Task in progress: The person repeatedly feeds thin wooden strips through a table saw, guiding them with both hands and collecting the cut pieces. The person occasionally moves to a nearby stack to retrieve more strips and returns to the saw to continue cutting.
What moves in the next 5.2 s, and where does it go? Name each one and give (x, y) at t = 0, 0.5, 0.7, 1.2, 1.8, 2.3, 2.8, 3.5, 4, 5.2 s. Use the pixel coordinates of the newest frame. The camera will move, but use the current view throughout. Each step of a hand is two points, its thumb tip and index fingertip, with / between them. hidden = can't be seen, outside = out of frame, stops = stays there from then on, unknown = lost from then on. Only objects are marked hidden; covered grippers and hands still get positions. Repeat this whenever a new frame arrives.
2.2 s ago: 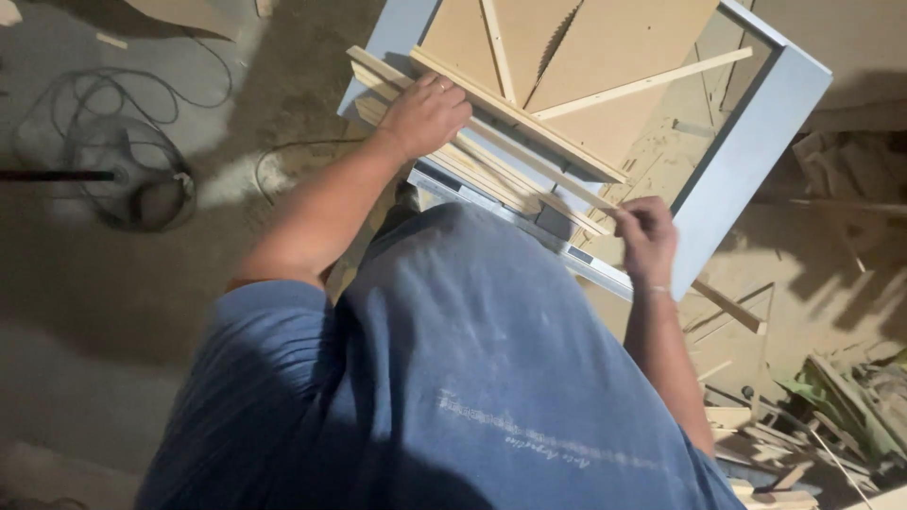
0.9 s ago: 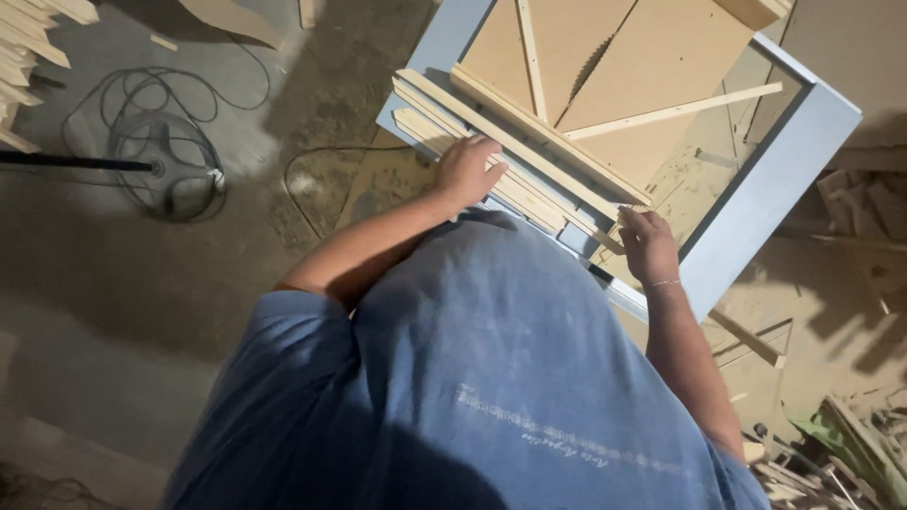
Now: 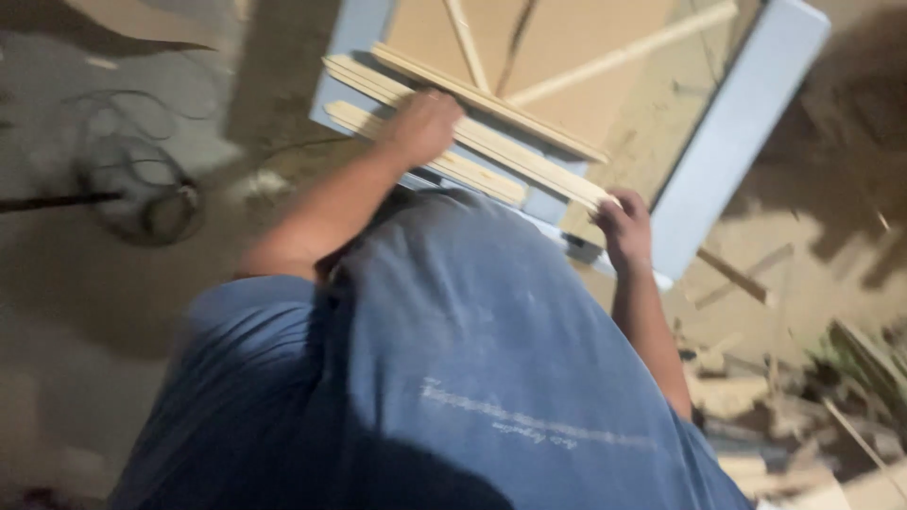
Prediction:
bundle of long pointed wooden strips: (475, 137) (457, 121) (359, 95) outside outside outside outside outside outside outside
left hand: (442, 126)/(449, 126) (424, 134)/(429, 109) (312, 111)/(305, 80) outside outside outside outside outside outside outside
right hand: (603, 199)/(607, 196) (600, 184)/(604, 175) (499, 155)/(505, 133) (52, 35)/(64, 24) outside outside outside outside outside (276, 148)/(289, 145)

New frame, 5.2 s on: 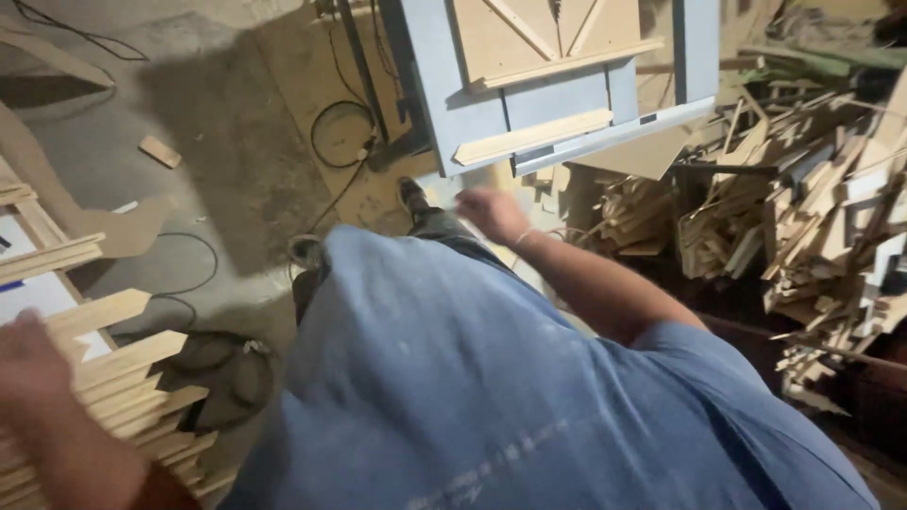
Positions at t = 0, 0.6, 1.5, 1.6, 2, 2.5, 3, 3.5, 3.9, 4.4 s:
bundle of short pointed wooden strips: (531, 137) (537, 134) (417, 170) (398, 178) (214, 257) outside outside outside outside outside
left hand: (24, 309)/(27, 334) (478, 173)/(480, 144) (352, 166)/(342, 172) (342, 172)/(336, 180) (159, 264)/(178, 257) outside outside outside outside outside
right hand: (457, 210)/(457, 202) (544, 139)/(541, 129) (476, 170)/(476, 156) (457, 177)/(453, 162) (319, 217)/(301, 192) (117, 299)/(136, 280) (34, 319)/(56, 285) (17, 315)/(45, 293) (76, 302)/(102, 299) (183, 264)/(185, 255)

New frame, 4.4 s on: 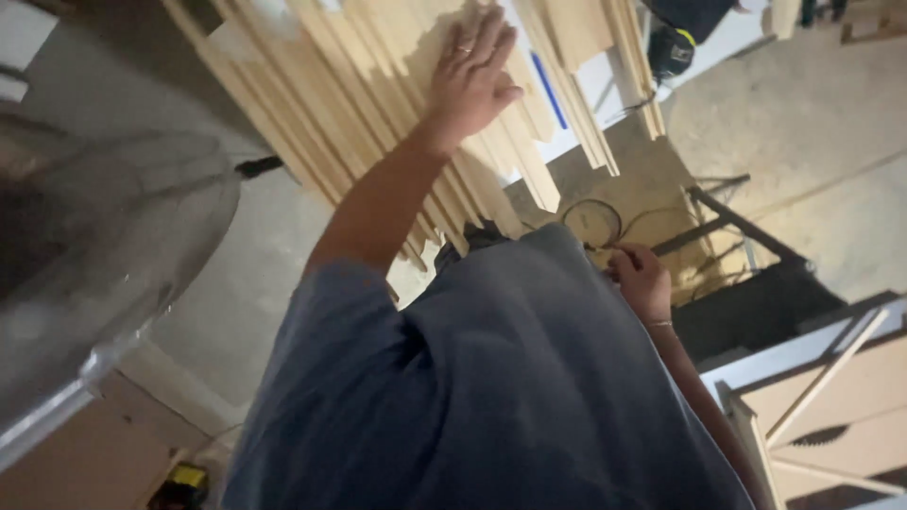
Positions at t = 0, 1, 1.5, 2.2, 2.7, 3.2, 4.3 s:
bundle of short pointed wooden strips: (513, 71) (499, 51) stops
bundle of square-ended wooden strips: (567, 85) (567, 85) (541, 36) (507, 24) (493, 16) (633, 110) (835, 501)
left hand: (524, 86)/(513, 28) (620, 189)/(597, 181) (600, 107)/(593, 118) (571, 144)/(566, 158) (562, 146)/(554, 165) (613, 160)/(622, 170) outside
right hand: (617, 259)/(614, 251) (667, 356)/(662, 347) (696, 330)/(688, 319) (626, 149)/(660, 127) (651, 173)/(646, 174) (672, 303)/(679, 305) outside

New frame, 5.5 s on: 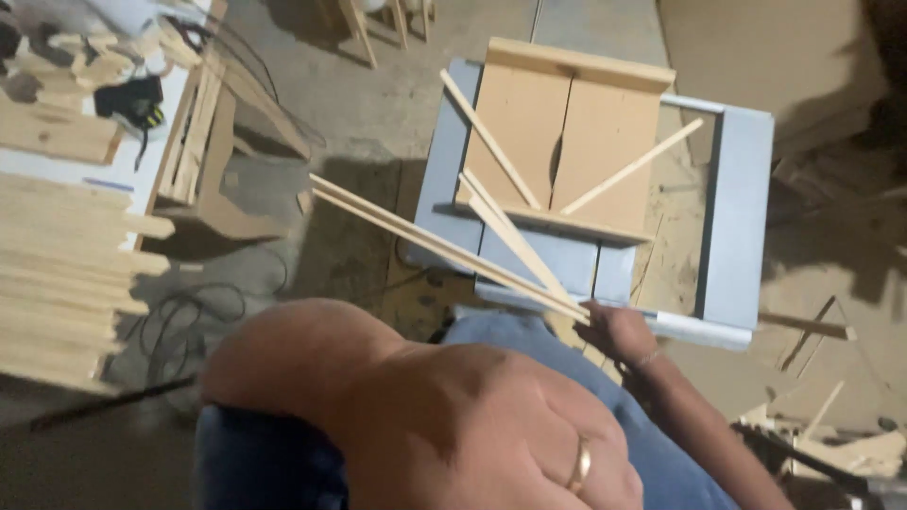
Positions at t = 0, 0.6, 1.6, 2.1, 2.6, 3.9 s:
bundle of square-ended wooden strips: (475, 255) (504, 293) (501, 238) (494, 237) (502, 243) (497, 252)
left hand: outside/(581, 480) (503, 346)/(508, 315) unknown
right hand: (577, 328)/(579, 306) (604, 310)/(608, 296) (605, 278)/(606, 258) (604, 282)/(609, 265) (611, 293)/(615, 277) (638, 304)/(649, 279)

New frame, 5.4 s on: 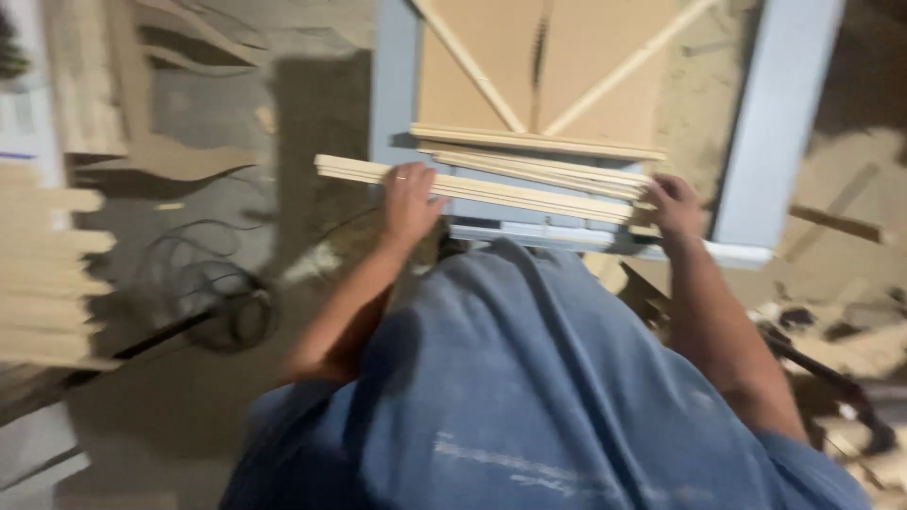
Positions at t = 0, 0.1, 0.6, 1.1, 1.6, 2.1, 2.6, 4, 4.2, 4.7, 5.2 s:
single thin wooden strip: hidden hidden hidden (490, 184) (483, 187) (498, 169) (550, 126) (456, 35) (479, 41) (500, 58) (474, 11)
left hand: (446, 200)/(437, 171) (443, 196)/(431, 169) (317, 160)/(318, 154) (322, 173)/(325, 160) (322, 161)/(316, 157) (311, 148)/(307, 151) (494, 242)/(493, 235) (490, 230)/(481, 213) (460, 272)/(450, 273) (445, 296)/(445, 298) (431, 224)/(425, 206)
right hand: (653, 182)/(658, 177) (663, 180)/(665, 179) (666, 221)/(662, 218) (656, 213)/(661, 207) (652, 208)/(658, 209) (732, 190)/(735, 194) (506, 185)/(512, 183) (556, 134)/(559, 112) (553, 129)/(560, 120) (554, 130)/(566, 146) (558, 127)/(566, 148)

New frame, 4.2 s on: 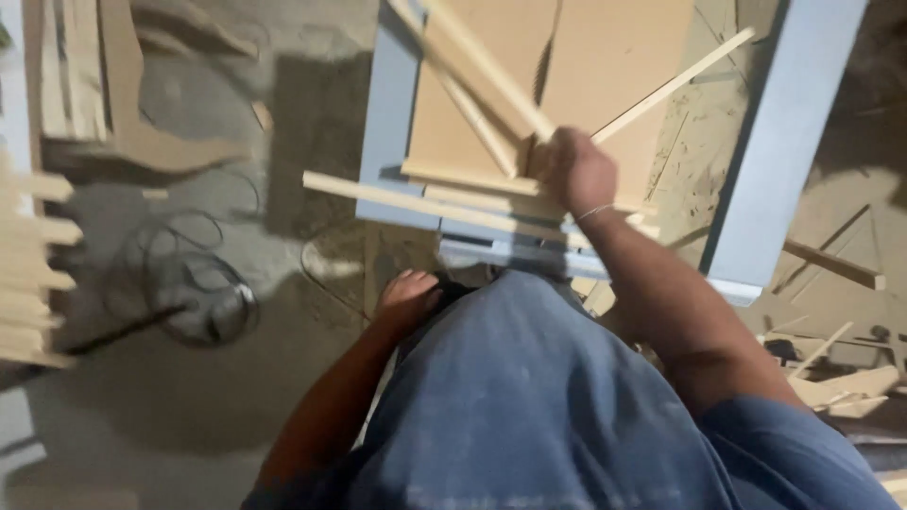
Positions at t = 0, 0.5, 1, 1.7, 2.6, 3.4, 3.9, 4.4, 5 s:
single thin wooden strip: (475, 57) (496, 76) (472, 25) (506, 73) (436, 19) (427, 7) (433, 25) (439, 17) (429, 10)
left hand: (443, 291)/(432, 290) (427, 311)/(427, 313) (416, 237)/(411, 218) (483, 213)/(483, 209) (444, 292)/(442, 296) (493, 116)/(489, 117) (491, 124)/(490, 115) (495, 197)/(511, 147) (481, 191)/(507, 152)
right hand: (546, 153)/(554, 144) (548, 153)/(558, 171) (551, 151)/(559, 173) (547, 154)/(568, 170) (541, 169)/(561, 146) (568, 186)/(577, 180) (576, 196)/(596, 183) (588, 207)/(597, 186) (593, 209)/(598, 190)

